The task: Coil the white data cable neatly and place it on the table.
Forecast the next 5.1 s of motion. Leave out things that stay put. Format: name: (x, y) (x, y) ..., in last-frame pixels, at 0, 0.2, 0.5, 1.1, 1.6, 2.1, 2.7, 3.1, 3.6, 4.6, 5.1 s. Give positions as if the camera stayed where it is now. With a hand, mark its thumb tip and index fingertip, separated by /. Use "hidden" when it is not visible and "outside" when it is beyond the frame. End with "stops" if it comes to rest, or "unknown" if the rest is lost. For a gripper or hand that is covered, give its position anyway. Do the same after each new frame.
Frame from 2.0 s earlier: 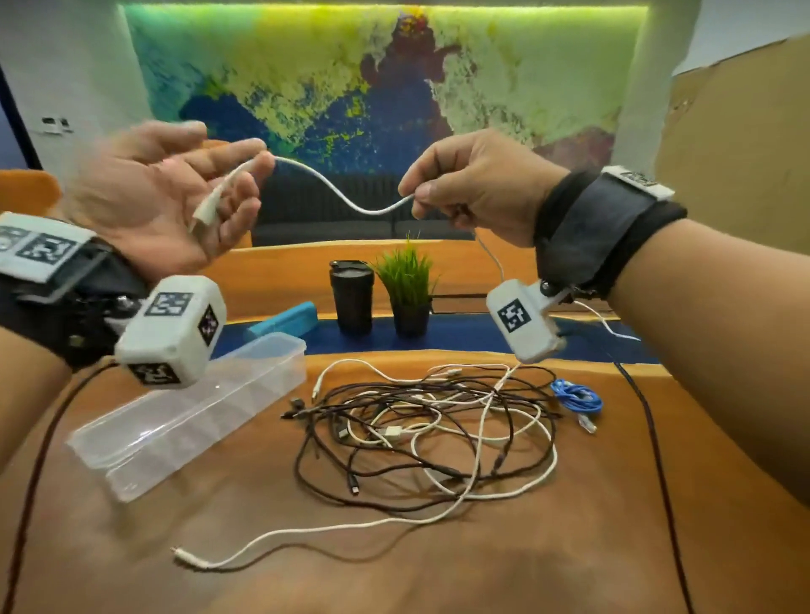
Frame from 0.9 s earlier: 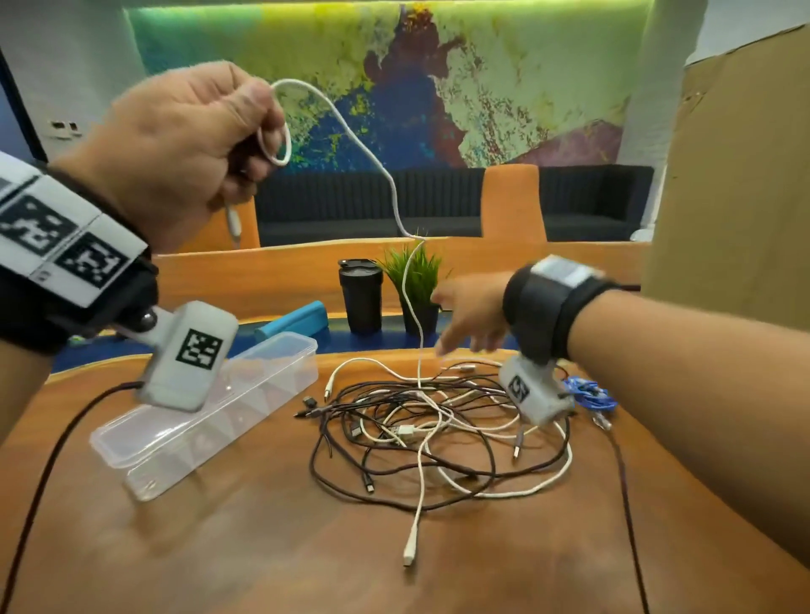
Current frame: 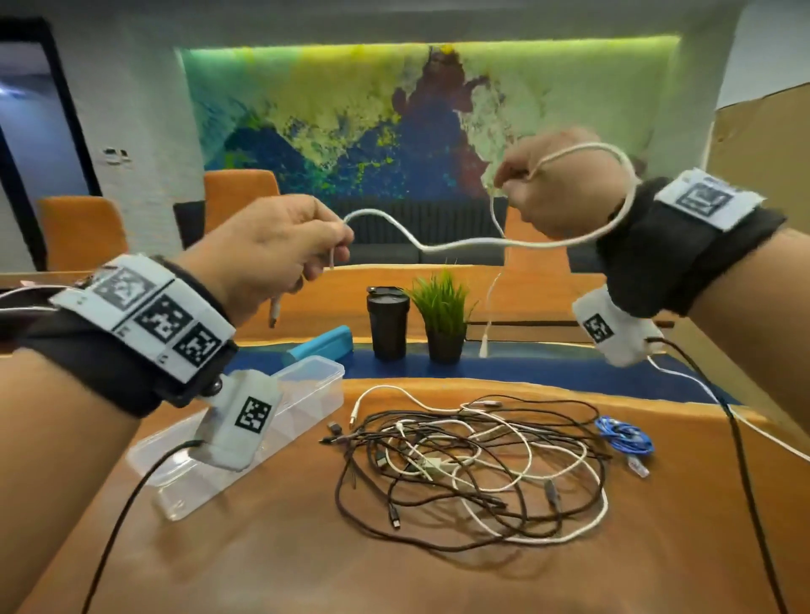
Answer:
long white data cable: (532, 243) (451, 439) (397, 336) (428, 244) (423, 291) (427, 269) (434, 298) (393, 263) (426, 295) (411, 281) (319, 256)
left hand: (340, 228)/(349, 241) (332, 252)/(364, 218) (366, 229)/(384, 211) (384, 270)/(402, 273) (418, 288)/(432, 292) (417, 278)/(436, 284) (427, 306)/(442, 323) (392, 265)/(412, 277) (419, 301)/(440, 316) (396, 276)/(404, 286) (297, 245)/(298, 244)
right hand: (512, 181)/(495, 183) (540, 318)/(475, 302) (412, 281)/(398, 268) (453, 248)/(442, 257) (429, 304)/(435, 322) (464, 267)/(450, 269) (433, 298)/(448, 298) (416, 327)/(402, 323) (450, 277)/(437, 275) (464, 286)/(452, 287) (483, 290)/(466, 296)

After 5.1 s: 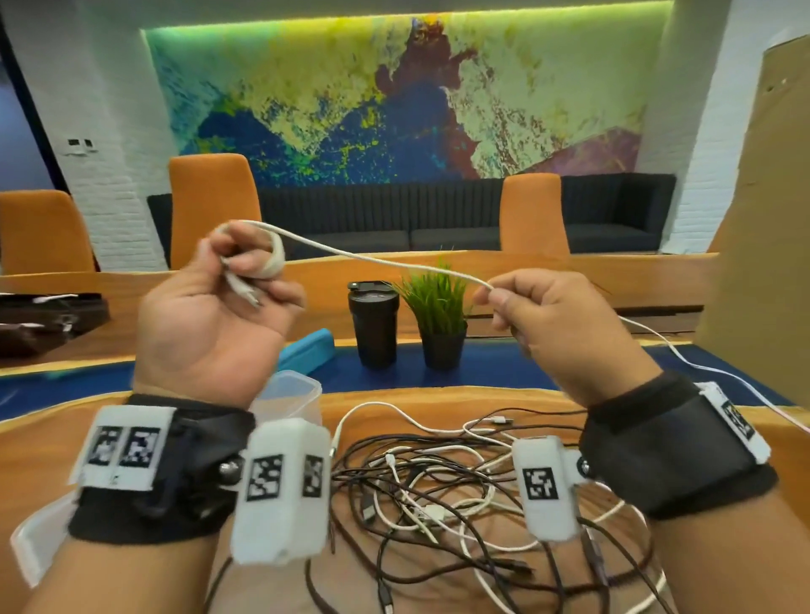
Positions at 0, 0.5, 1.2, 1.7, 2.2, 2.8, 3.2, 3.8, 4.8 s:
long white data cable: (263, 251) (378, 293) (412, 321) (435, 329) (352, 297) (414, 308) (430, 314) (420, 285) (358, 285)
left hand: (233, 236)/(229, 234) (356, 277)/(375, 284) (398, 286)/(422, 309) (419, 303)/(423, 291) (338, 282)/(337, 269) (402, 294)/(399, 284) (412, 297)/(413, 293) (402, 288)/(402, 281) (340, 274)/(336, 268)
right hand: (495, 288)/(472, 297) (414, 325)/(408, 269) (433, 295)/(400, 276) (446, 282)/(426, 277) (451, 305)/(426, 296) (451, 293)/(432, 285) (457, 273)/(423, 281) (414, 300)/(399, 295) (481, 267)/(486, 296)

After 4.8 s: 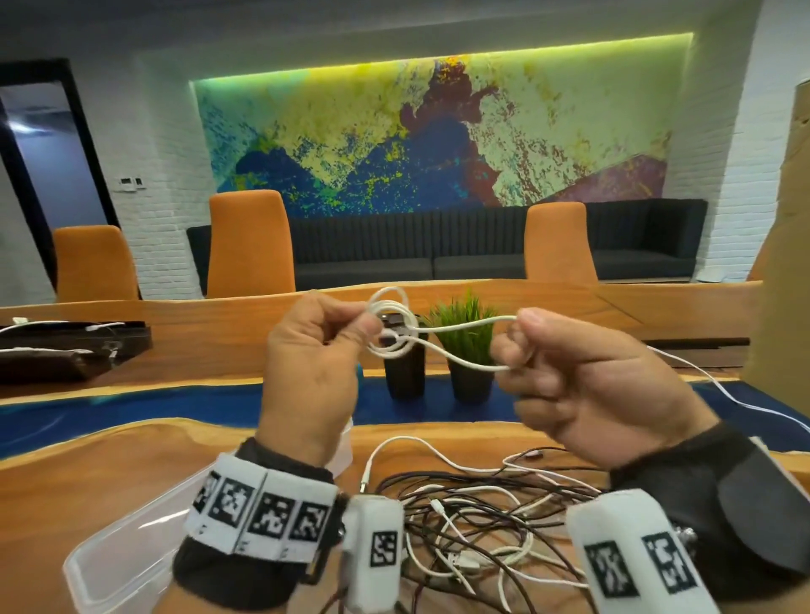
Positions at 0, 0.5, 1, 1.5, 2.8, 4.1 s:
long white data cable: (397, 327) (401, 313) (469, 346) (440, 329) (457, 354) (429, 390)
left hand: (378, 315)/(375, 310) (376, 313)/(377, 302) (444, 333)/(458, 328) (424, 326)/(431, 326) (442, 345)/(456, 353) (422, 369)/(436, 379)
right hand: (520, 312)/(525, 339) (516, 334)/(505, 335) (495, 334)/(473, 333) (461, 349)/(444, 350) (482, 338)/(485, 369) (526, 319)/(504, 331)

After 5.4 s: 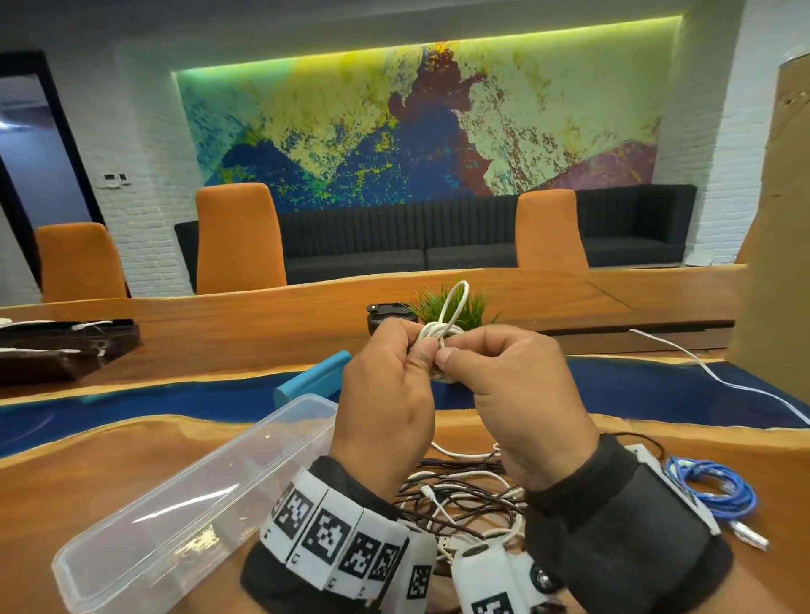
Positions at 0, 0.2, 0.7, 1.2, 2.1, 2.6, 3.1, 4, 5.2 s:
long white data cable: (442, 334) (410, 329) (434, 327) (457, 342) (457, 342) (452, 330) (413, 327) (446, 337) (460, 349)
left hand: (431, 331)/(441, 337) (387, 313)/(400, 324) (408, 326)/(424, 330) (435, 335)/(450, 353) (443, 337)/(450, 336) (428, 322)/(443, 330) (397, 322)/(418, 334) (439, 328)/(443, 311) (433, 331)/(429, 345)
right hand: (439, 351)/(433, 349) (477, 329)/(487, 339) (495, 327)/(484, 331) (467, 327)/(442, 324) (487, 325)/(467, 319) (459, 362)/(440, 349) (420, 394)/(437, 404) (464, 341)/(450, 330) (463, 352)/(448, 322)

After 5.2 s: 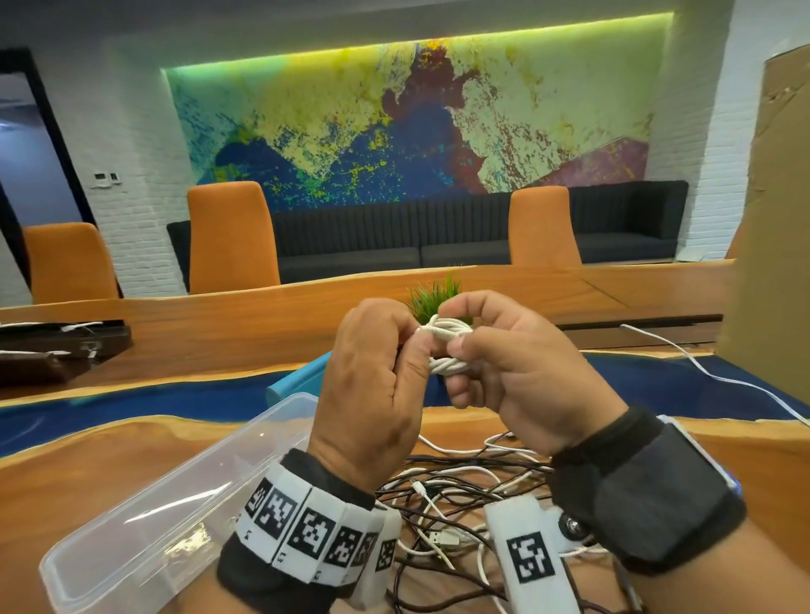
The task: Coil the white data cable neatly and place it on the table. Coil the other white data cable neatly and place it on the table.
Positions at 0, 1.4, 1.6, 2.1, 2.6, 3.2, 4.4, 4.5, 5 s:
long white data cable: (445, 344) (708, 438) (739, 525) hidden hidden (716, 571) (716, 571) (716, 571) hidden
short thin white data cable: (462, 509) (462, 509) (462, 509) (462, 509) (512, 407) (541, 188) (434, 270) (426, 274) (418, 321)
left hand: (419, 327)/(416, 341) (449, 440)/(448, 438) (418, 476)/(430, 474) (440, 539)/(459, 508) (428, 573)/(436, 543) (526, 385)/(472, 317) (363, 273)/(384, 269) (353, 275)/(376, 267) (419, 336)/(442, 336)
right hand: (451, 348)/(436, 318) (688, 405)/(677, 411) (723, 491)/(706, 501) (566, 540)/(552, 538) (523, 404)/(529, 411) (573, 19)/(557, 33) (477, 278)/(457, 288) (471, 275)/(459, 288) (441, 324)/(430, 336)

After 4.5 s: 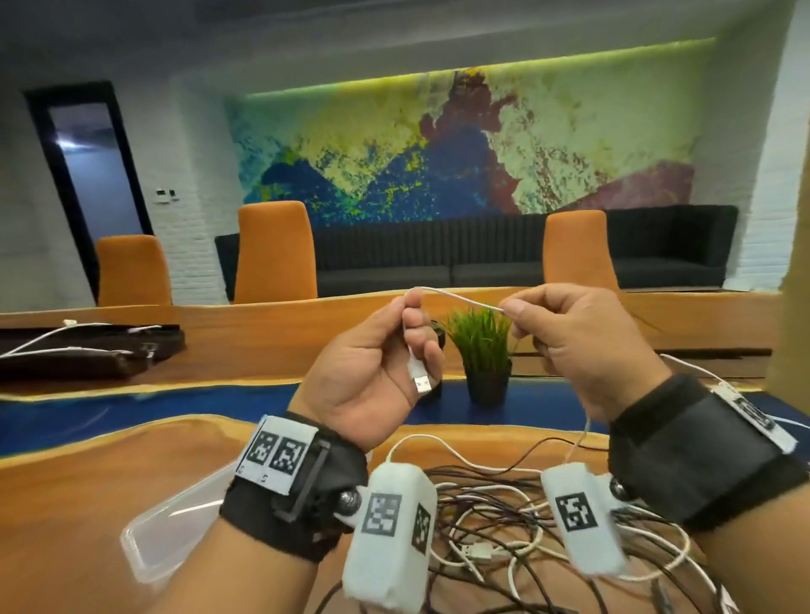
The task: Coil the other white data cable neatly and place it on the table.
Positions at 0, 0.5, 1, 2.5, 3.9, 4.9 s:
short thin white data cable: (475, 301) (467, 340) (461, 334) (447, 350) (460, 349) (436, 333)
left hand: (406, 298)/(427, 291) (464, 355)/(484, 356) (461, 352)/(478, 359) (435, 345)/(438, 335) (444, 345)/(441, 335) (412, 325)/(405, 315)
right hand: (512, 302)/(500, 312) (485, 346)/(475, 356) (451, 395)/(467, 411) (499, 358)/(481, 357) (529, 347)/(517, 341) (481, 373)/(475, 361)

